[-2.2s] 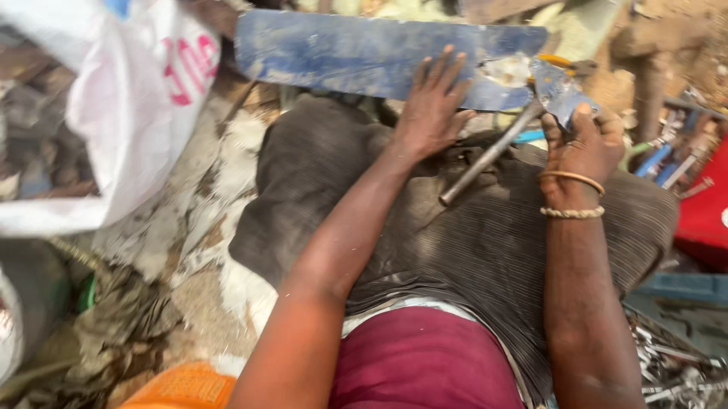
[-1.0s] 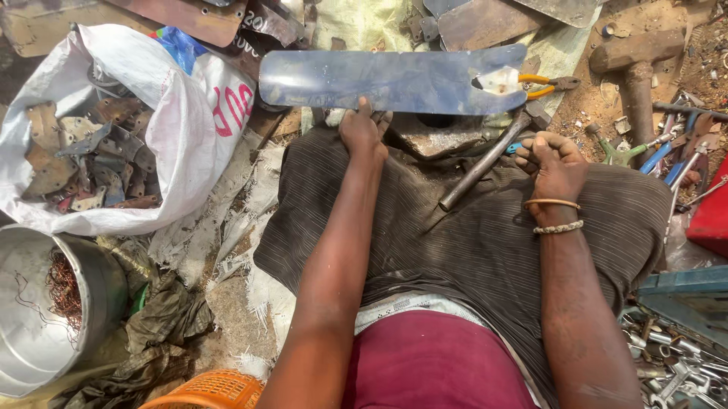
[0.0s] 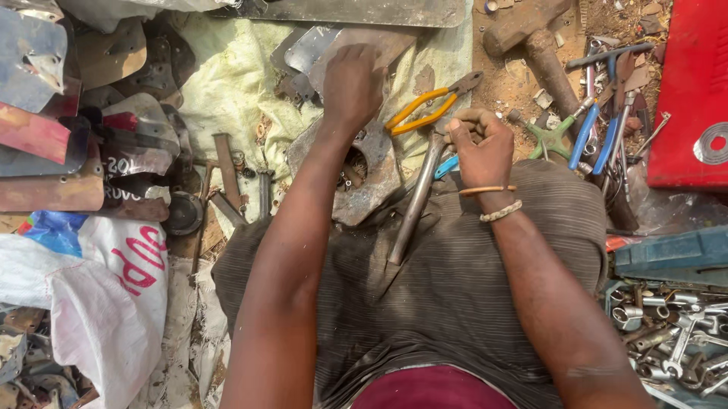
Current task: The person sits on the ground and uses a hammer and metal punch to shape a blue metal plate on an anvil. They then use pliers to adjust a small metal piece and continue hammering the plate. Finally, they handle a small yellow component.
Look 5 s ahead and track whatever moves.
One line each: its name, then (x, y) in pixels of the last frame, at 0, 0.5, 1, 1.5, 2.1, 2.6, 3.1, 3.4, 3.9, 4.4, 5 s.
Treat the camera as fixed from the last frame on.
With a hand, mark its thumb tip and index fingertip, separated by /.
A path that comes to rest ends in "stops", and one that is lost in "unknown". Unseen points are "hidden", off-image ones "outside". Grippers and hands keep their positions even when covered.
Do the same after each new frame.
worn grey metal fan blade: (347, 10) outside (262, 99) (282, 136) (285, 135) (304, 146) (300, 151) stops
small steel-handled hammer: (421, 187) (421, 187) (421, 187) (427, 181) (461, 153) (444, 198) (431, 208) stops
yellow-handled pliers: (432, 106) (432, 106) (432, 106) (432, 106) (431, 87) (432, 78) stops
left hand: (382, 73)/(374, 56) (391, 9)/(403, 3) (169, 94)/(174, 103) (286, 145)/(280, 149) (289, 150)/(277, 145) (279, 152)/(263, 153) (272, 152)/(260, 155) (270, 151)/(257, 154) (275, 147)/(262, 150) stops
right hand: (447, 118)/(447, 114) (448, 114)/(448, 113) (418, 152)/(417, 146) (420, 164)/(436, 171) (450, 141)/(444, 140) (446, 162)/(454, 147) (408, 128)/(413, 124) (386, 125)/(388, 122) (401, 114)/(406, 118) (398, 111)/(397, 117) (400, 116)/(409, 123)

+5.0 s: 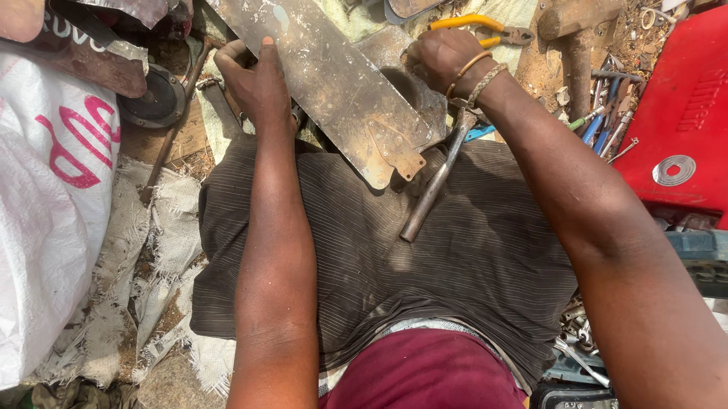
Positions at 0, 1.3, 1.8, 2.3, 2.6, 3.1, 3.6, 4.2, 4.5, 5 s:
worn grey metal fan blade: (309, 59) (294, 37) (304, 45) (314, 55) (427, 174) (427, 174) (316, 37) (312, 14) (315, 0) (327, 16)
small steel-handled hammer: (441, 173) (441, 173) (441, 173) (441, 173) (441, 173) (441, 173) (435, 130) (453, 139) (475, 131) (583, 64)
small metal socket: hidden (500, 103) (609, 326) hidden hidden hidden hidden hidden hidden hidden
right hand: (420, 54)/(426, 66) (504, 80)/(491, 94) (600, 323)/(589, 318) (700, 307)/(711, 301) (412, 341)/(405, 310) (423, 325)/(414, 310) (441, 118)/(450, 115) (448, 121)/(447, 122) (467, 137)/(466, 119) (539, 92)/(522, 95)

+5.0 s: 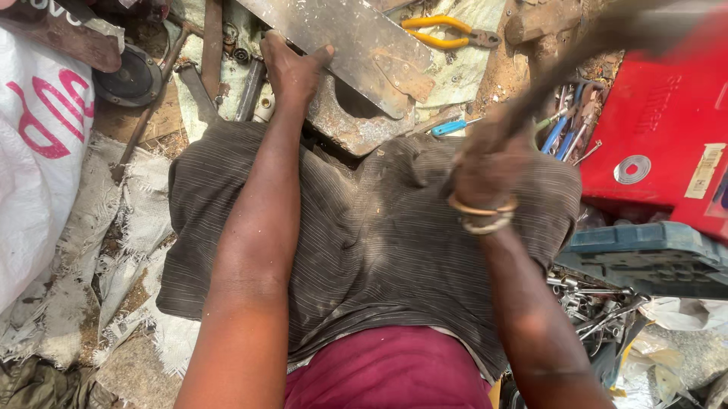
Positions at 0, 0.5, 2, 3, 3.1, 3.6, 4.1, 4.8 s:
worn grey metal fan blade: (318, 25) (318, 26) (312, 8) outside (299, 17) (290, 8) outside (314, 15)
small steel-handled hammer: (546, 85) (656, 100) (553, 105) (427, 114) (462, 121) (421, 128) (461, 143) (495, 120)
left hand: (328, 50)/(264, 33) (332, 50)/(263, 31) (313, 28)/(288, 38) (306, 28)/(249, 17) (307, 31)/(251, 20) (303, 27)/(268, 25) (291, 23)/(248, 19) (317, 37)/(276, 25)
right hand: (505, 106)/(492, 109) (612, 90)/(573, 98) (525, 145)/(507, 167) (411, 139)/(411, 159) (450, 141)/(448, 169) (411, 139)/(414, 161) (463, 145)/(451, 162) (474, 148)/(469, 171)

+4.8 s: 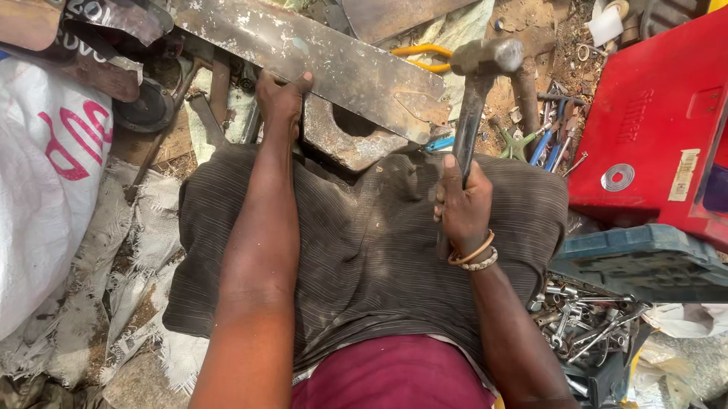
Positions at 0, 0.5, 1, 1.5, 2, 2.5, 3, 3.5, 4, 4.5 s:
worn grey metal fan blade: (305, 57) (302, 55) (304, 66) (276, 69) (337, 94) stops
small steel-handled hammer: (466, 136) (577, 89) (441, 122) (390, 165) (470, 127) (455, 146) (450, 140) (471, 117) (477, 121) (445, 175)
small off-white plastic component: hidden hidden hidden hidden (250, 129) (257, 121) (265, 112) (273, 102) (341, 146) (351, 123)
left hand: (309, 76)/(274, 68) (309, 72)/(275, 68) (303, 76)/(263, 70) (298, 76)/(274, 73) (223, 80)/(226, 92) (246, 121)/(218, 101) (259, 121)/(253, 109) (277, 105)/(263, 99) (336, 145)/(331, 124) (355, 140)/(341, 120)
right hand: (449, 160)/(447, 182) (546, 128)/(524, 128) (435, 160)/(439, 180) (389, 175)/(394, 190) (463, 111)/(469, 118) (441, 134)/(442, 133) (438, 123)/(438, 126) (472, 107)/(479, 103) (464, 86)/(463, 90) (429, 188)/(424, 185)

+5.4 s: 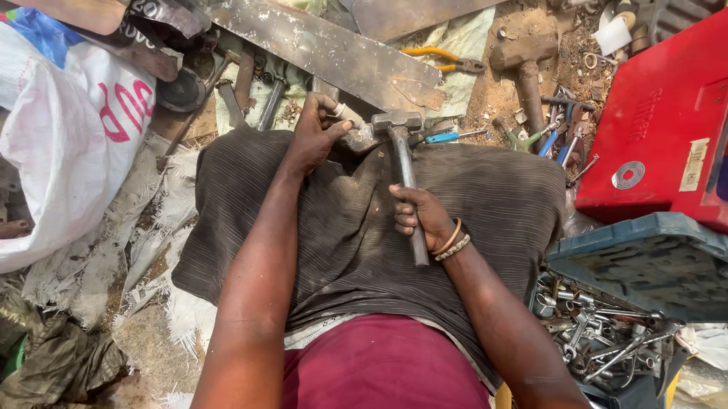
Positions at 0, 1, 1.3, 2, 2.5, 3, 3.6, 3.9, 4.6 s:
small steel-handled hammer: (407, 182) (396, 175) (379, 172) (408, 199) stops
small off-white plastic component: (349, 116) (362, 146) (357, 149) (359, 127) (417, 194) (423, 185) (418, 180) (422, 186) (420, 187)
left hand: (352, 130)/(339, 106) (360, 158)/(349, 113) (362, 159)/(351, 112) (363, 139)/(356, 121) (417, 215)/(410, 190) (412, 187)/(410, 178) (403, 168)/(406, 162) (410, 166)/(411, 156) (442, 189)/(426, 168)
right hand: (395, 192)/(397, 196) (391, 202)/(398, 185) (382, 198)/(391, 183) (413, 201)/(398, 203) (419, 199)/(420, 179) (431, 193)/(426, 174) (447, 186)/(430, 172) (449, 183)/(430, 173) (437, 182)/(425, 175)

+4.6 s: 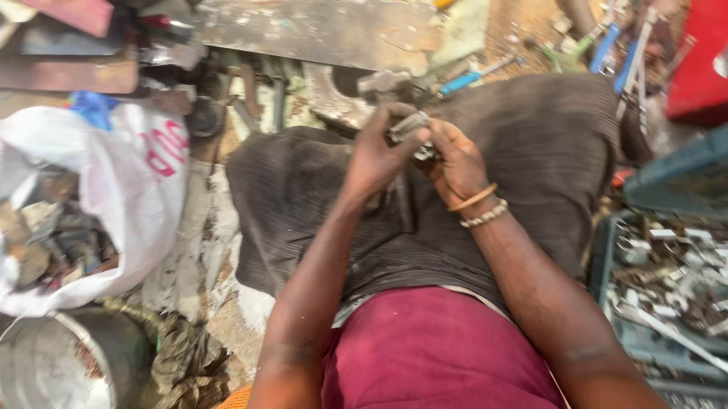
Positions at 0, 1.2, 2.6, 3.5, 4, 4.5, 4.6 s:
small off-white plastic component: (414, 134) (410, 109) (421, 157) (438, 164) (507, 176) hidden hidden
small yellow brass component: hidden hidden (401, 116) (404, 130) (404, 118) (448, 123) (462, 142)
left hand: (433, 132)/(417, 112) (419, 109)/(409, 98) (379, 114)/(378, 110) (418, 127)/(433, 118) (398, 115)/(406, 93) (443, 137)/(452, 120) (454, 153)/(461, 139)
right hand: (436, 125)/(426, 120) (433, 119)/(413, 112) (454, 116)/(416, 131) (442, 123)/(425, 139) (545, 137)/(495, 161) outside (563, 161)/(576, 125)

